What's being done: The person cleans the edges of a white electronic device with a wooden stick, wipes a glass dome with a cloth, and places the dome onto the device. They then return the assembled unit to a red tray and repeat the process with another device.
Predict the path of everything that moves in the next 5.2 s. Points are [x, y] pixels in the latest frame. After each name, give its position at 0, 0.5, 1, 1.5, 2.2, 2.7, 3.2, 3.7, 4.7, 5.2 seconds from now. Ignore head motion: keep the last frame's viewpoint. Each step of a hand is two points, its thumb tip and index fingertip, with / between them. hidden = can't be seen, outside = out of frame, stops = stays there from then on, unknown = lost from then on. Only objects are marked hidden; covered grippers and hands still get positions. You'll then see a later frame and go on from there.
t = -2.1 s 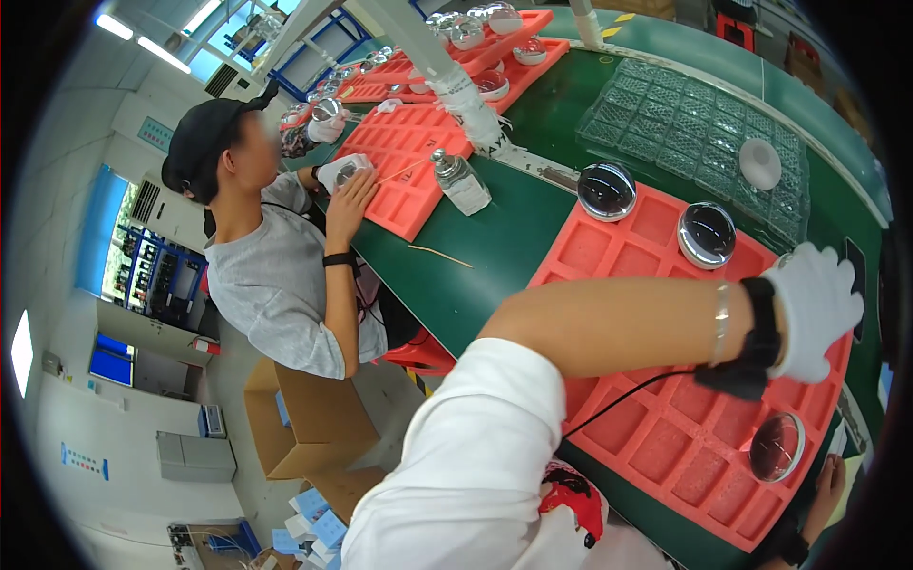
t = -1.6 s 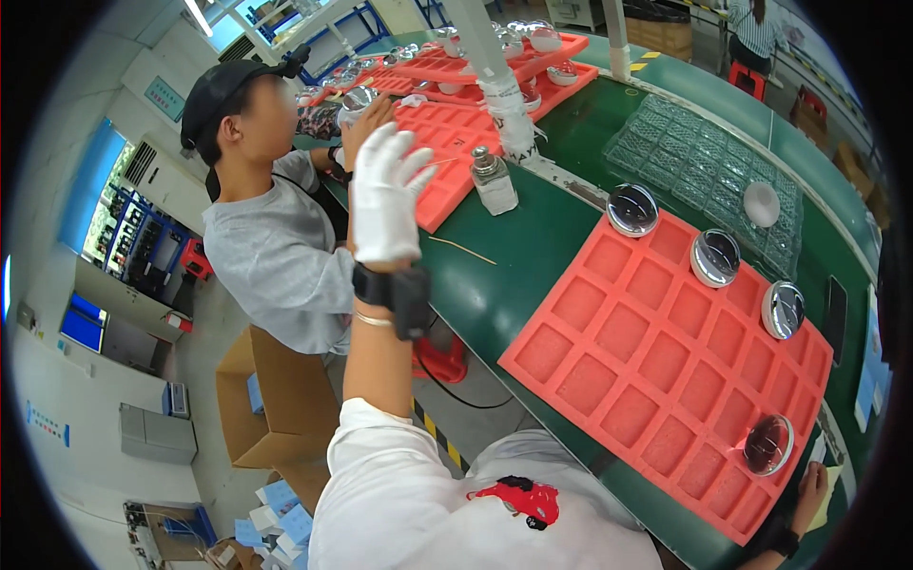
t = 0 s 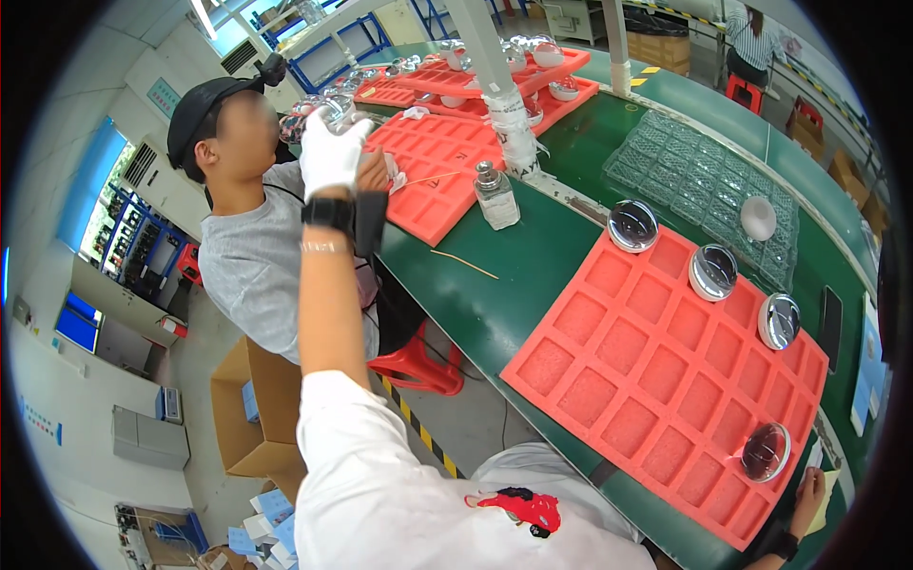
white device with glass dome: [337, 111] [350, 121] [317, 104] [639, 300] [717, 434] [703, 430] [701, 377] [698, 394] [700, 393] [687, 385]
thin wooden stick: hidden hidden hidden hidden hidden [740, 405] [724, 441] [753, 442] [748, 442] [742, 444]
left hand: [373, 123]/[336, 108] [365, 122]/[331, 125] [347, 107]/[306, 98] [628, 333]/[637, 234] [689, 485]/[744, 374] [672, 471]/[714, 373] [669, 440]/[696, 333] [668, 462]/[706, 351] [668, 334]/[706, 379] [678, 379]/[708, 376]

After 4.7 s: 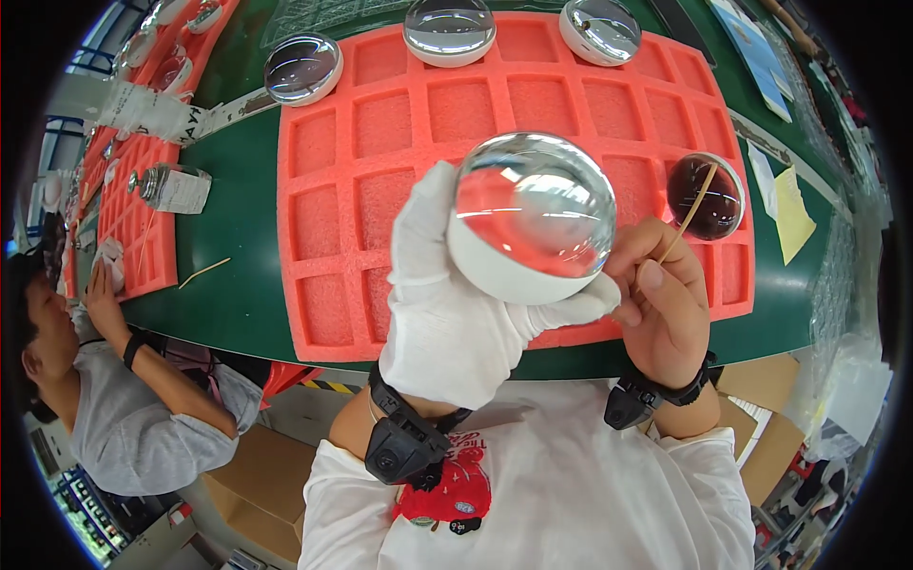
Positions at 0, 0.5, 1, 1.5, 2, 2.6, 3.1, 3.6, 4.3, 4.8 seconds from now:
white device with glass dome: [532, 218] [470, 232] [490, 258] [528, 313] [530, 320] [512, 280] [459, 284] [458, 269] [466, 264] [442, 296]
thin wooden stick: [686, 218] [680, 228] [682, 241] [689, 254] [686, 233] [677, 232] [659, 220] [651, 222] [648, 230] [642, 235]
left hand: [402, 160]/[542, 165] [481, 209]/[539, 162] [395, 195]/[561, 164] [452, 430]/[543, 212] [520, 413]/[566, 216] [435, 186]/[512, 173] [393, 236]/[491, 186] [381, 224]/[454, 167] [499, 357]/[448, 174] [371, 264]/[467, 189]
right hand: [648, 266]/[615, 259] [638, 277]/[607, 280] [637, 288]/[609, 290] [648, 297]/[616, 295] [642, 287]/[617, 268] [644, 281]/[614, 238] [628, 269]/[602, 248] [618, 269]/[596, 260] [612, 274]/[590, 269] [607, 276]/[587, 277]

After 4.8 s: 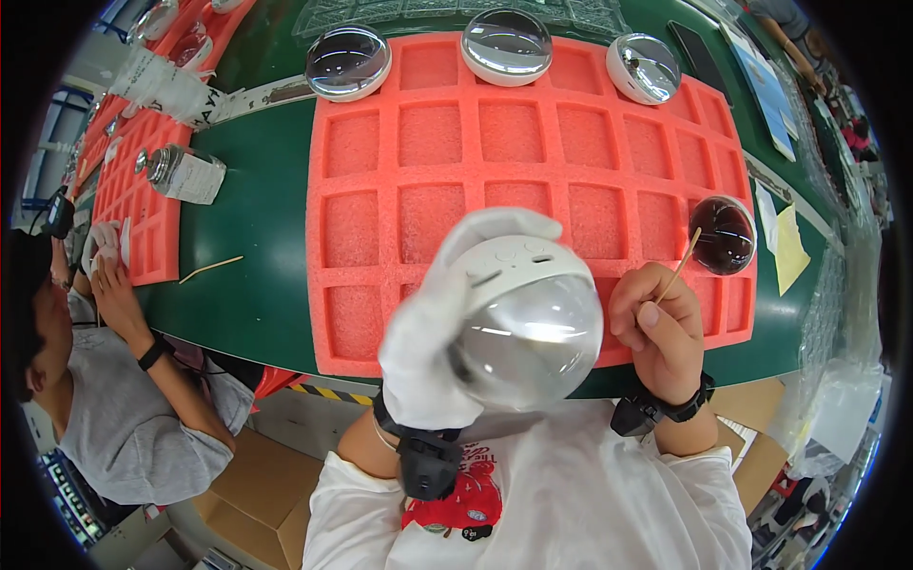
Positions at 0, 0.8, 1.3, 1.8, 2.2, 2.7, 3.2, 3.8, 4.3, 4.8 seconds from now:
white device with glass dome: [522, 322] [525, 311] [505, 335] [510, 297] [508, 292] [492, 311] [481, 302] [500, 315] [526, 325] [549, 353]
thin wooden stick: [676, 271] [679, 275] [673, 281] [681, 275] [685, 273] [682, 273] [675, 274] [669, 279] [679, 290] [678, 299]
left hand: [472, 289]/[537, 215] [389, 237]/[535, 217] [356, 263]/[521, 215] [370, 229]/[513, 194] [380, 225]/[501, 187] [368, 244]/[499, 201] [386, 237]/[490, 194] [388, 245]/[505, 207] [407, 248]/[538, 215] [422, 281]/[562, 240]
right hand: [645, 306]/[623, 305] [643, 310]/[618, 309] [643, 312]/[617, 312] [647, 310]/[621, 308] [651, 310]/[625, 311] [647, 306]/[622, 311] [642, 305]/[618, 305] [636, 309]/[613, 309] [637, 325]/[614, 317] [627, 347]/[617, 336]

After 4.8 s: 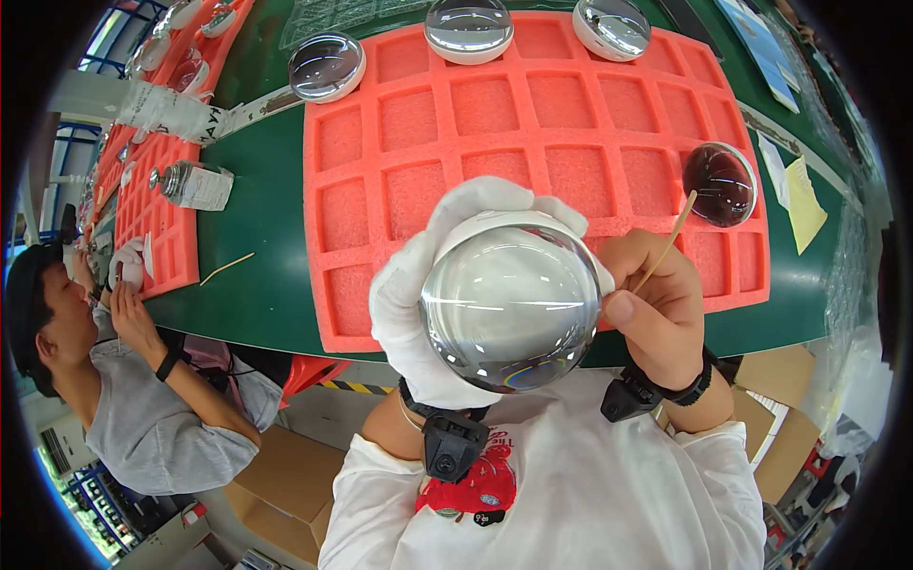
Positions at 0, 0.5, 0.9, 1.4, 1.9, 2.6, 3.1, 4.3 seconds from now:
white device with glass dome: [511, 302] [524, 235] [592, 266] [734, 52] [697, 53] [708, 76] stops
white device with glass dome: [720, 184] [720, 184] [720, 184] [720, 184] [720, 184] [720, 184] [720, 184] [707, 223]
thin wooden stick: [663, 247] [662, 243] [696, 277] [814, 191] [811, 200] [745, 186] [766, 195] [801, 247]
left hand: [379, 240]/[513, 189] [375, 209]/[529, 156] [552, 287]/[567, 194] [756, 125]/[738, 45] [695, 78]/[700, 43] [704, 104]/[717, 64] [729, 56]/[731, 13] [693, 249]/[720, 174]
right hand: [611, 301]/[603, 292] [600, 298]/[602, 230] [606, 343]/[642, 215] [786, 228]/[779, 181] [800, 207]/[791, 194] [735, 217]/[737, 211] [756, 209]/[751, 211] [809, 251]/[788, 229]

